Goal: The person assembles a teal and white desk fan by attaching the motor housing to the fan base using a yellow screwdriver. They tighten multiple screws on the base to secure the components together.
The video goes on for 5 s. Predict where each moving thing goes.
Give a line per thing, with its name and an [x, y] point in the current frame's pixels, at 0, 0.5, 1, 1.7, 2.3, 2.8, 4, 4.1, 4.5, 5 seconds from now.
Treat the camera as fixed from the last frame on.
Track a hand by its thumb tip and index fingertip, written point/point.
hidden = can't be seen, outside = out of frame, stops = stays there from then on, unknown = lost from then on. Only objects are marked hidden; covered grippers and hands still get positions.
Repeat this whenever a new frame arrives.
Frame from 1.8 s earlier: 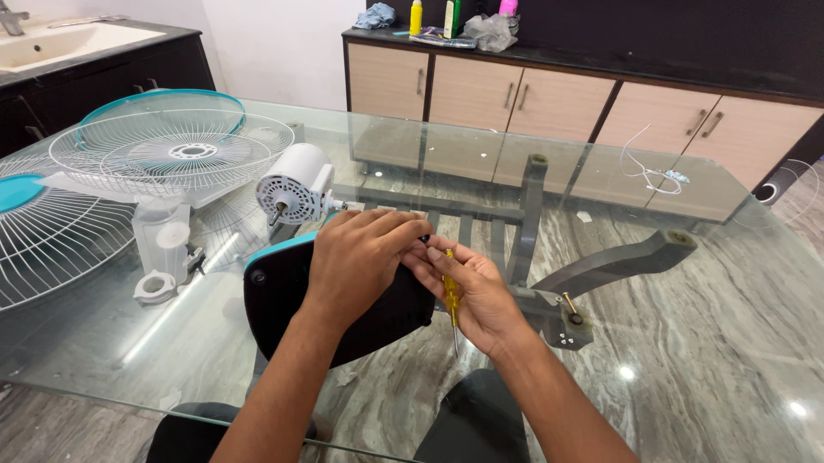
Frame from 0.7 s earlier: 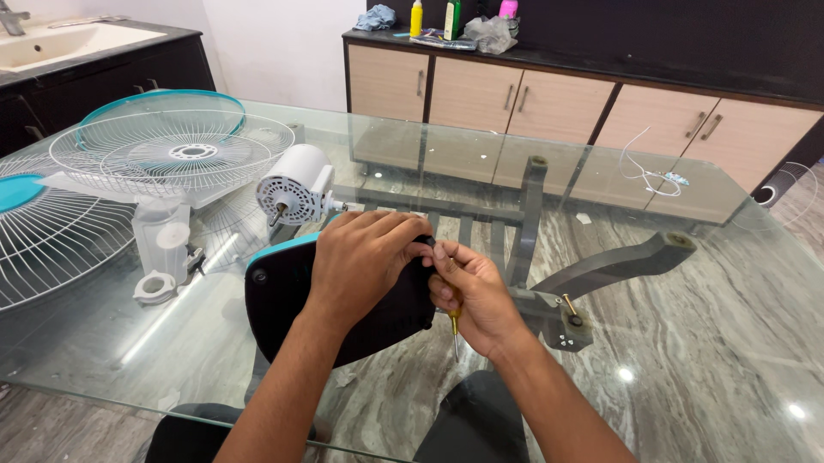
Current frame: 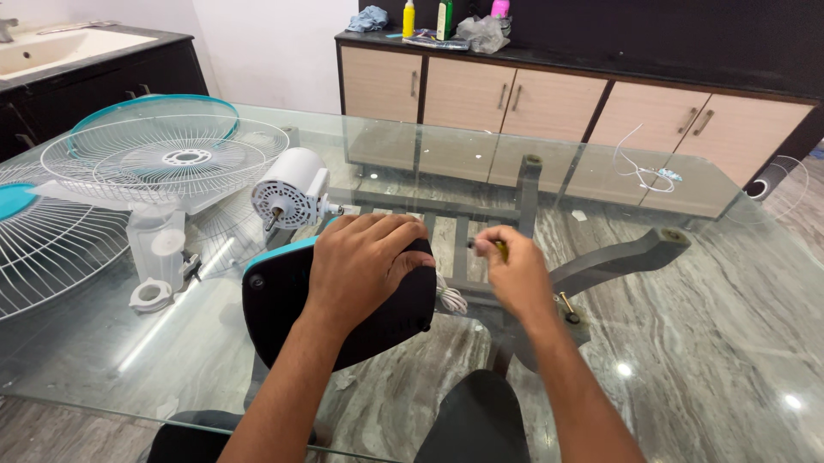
teal and black fan base with white motor: [337, 296] [342, 295] [341, 297] [340, 297] [343, 296] [350, 296] [342, 265] stops
yellow screwdriver: [502, 252] [580, 258] [588, 258] [593, 254] [531, 241] [505, 246] [455, 298] [454, 296] [442, 306] [449, 321]
small black rubber foot with screw: [471, 242] [559, 261] [566, 265] [556, 270] stops
left hand: [432, 261]/[417, 237] [437, 261]/[417, 248] [438, 261]/[416, 252] [440, 264]/[415, 252] [422, 280]/[420, 266] [429, 329]/[432, 322] [415, 302]/[411, 292] stops
right hand: [479, 242]/[473, 243] [565, 258]/[567, 256] [572, 261]/[585, 246] [573, 247]/[581, 246] [517, 225]/[523, 218] [479, 240]/[504, 237] [449, 289]/[454, 291] [450, 286]/[455, 294] [441, 305]/[449, 317] [444, 300]/[446, 334]

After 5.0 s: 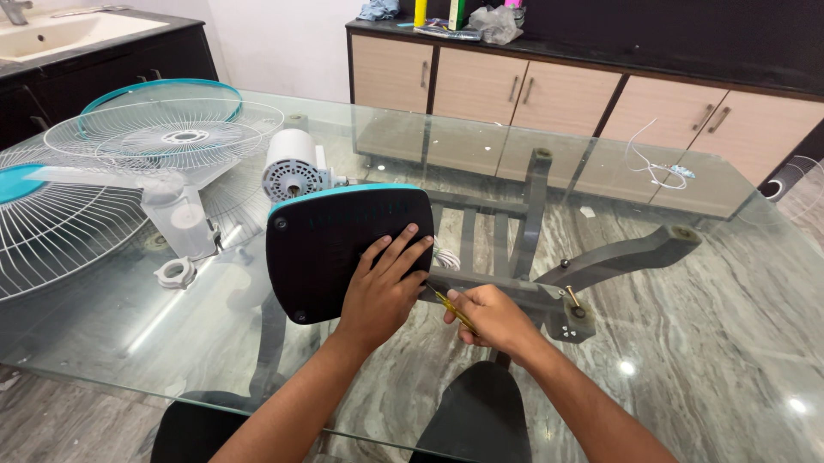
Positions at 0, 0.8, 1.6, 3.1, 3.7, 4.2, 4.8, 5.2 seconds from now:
yellow screwdriver: [455, 311] [454, 309] [443, 299] [449, 296] stops
right hand: [450, 291]/[451, 324] [449, 288]/[448, 320] [445, 290]/[449, 305] [436, 292]/[440, 277] [438, 299]/[439, 288] [447, 292]/[445, 290] [442, 294]/[438, 280] [437, 295]/[441, 272]

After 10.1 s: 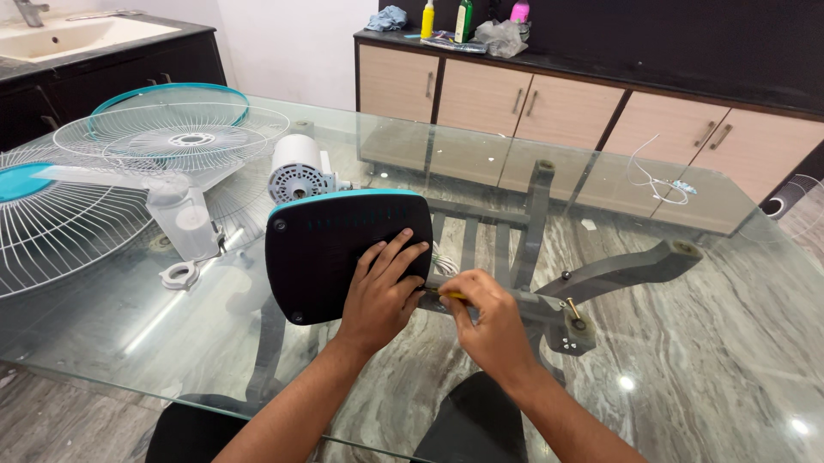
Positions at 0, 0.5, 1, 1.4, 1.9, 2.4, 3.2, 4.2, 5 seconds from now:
right hand: [442, 299]/[442, 288] [439, 297]/[448, 267] [442, 294]/[454, 277] [442, 292]/[457, 280] [439, 299]/[454, 288] [441, 298]/[454, 280] [439, 301]/[452, 287] [436, 307]/[438, 280] [450, 286]/[462, 275]

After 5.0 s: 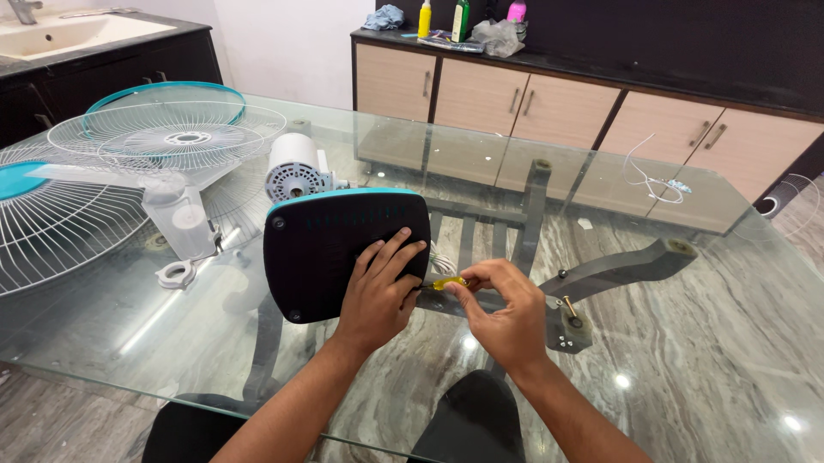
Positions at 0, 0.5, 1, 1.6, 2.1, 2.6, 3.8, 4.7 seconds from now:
right hand: [450, 286]/[462, 275] [449, 287]/[461, 275] [449, 289]/[463, 277] [438, 306]/[443, 294] [449, 298]/[447, 282] [451, 295]/[454, 283] [451, 293]/[462, 288] [440, 306]/[445, 298]

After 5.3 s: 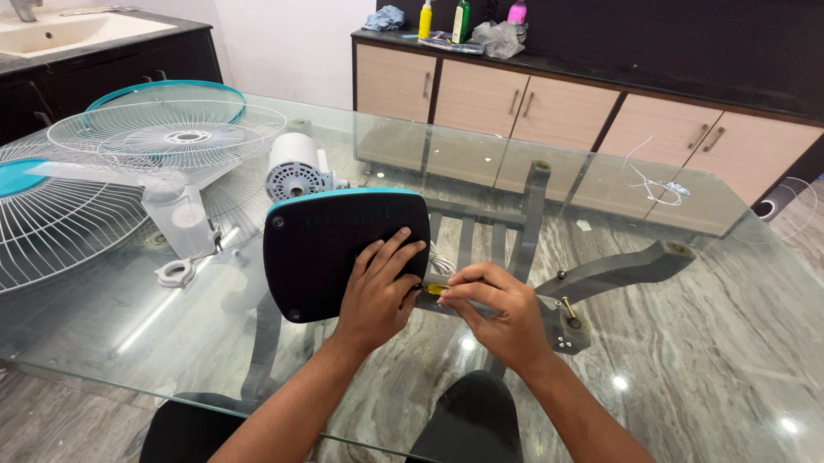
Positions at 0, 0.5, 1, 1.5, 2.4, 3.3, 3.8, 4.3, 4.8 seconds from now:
yellow screwdriver: [435, 289] [436, 289] [444, 286] [448, 288] [453, 303] [456, 299] [458, 291] [462, 299] [456, 305]
right hand: [442, 302]/[444, 293] [441, 303]/[444, 290] [446, 297]/[451, 278] [449, 296]/[461, 286] [469, 318]/[469, 308] [476, 310]/[473, 302] [476, 298]/[473, 287] [479, 301]/[477, 294] [474, 309]/[472, 307]

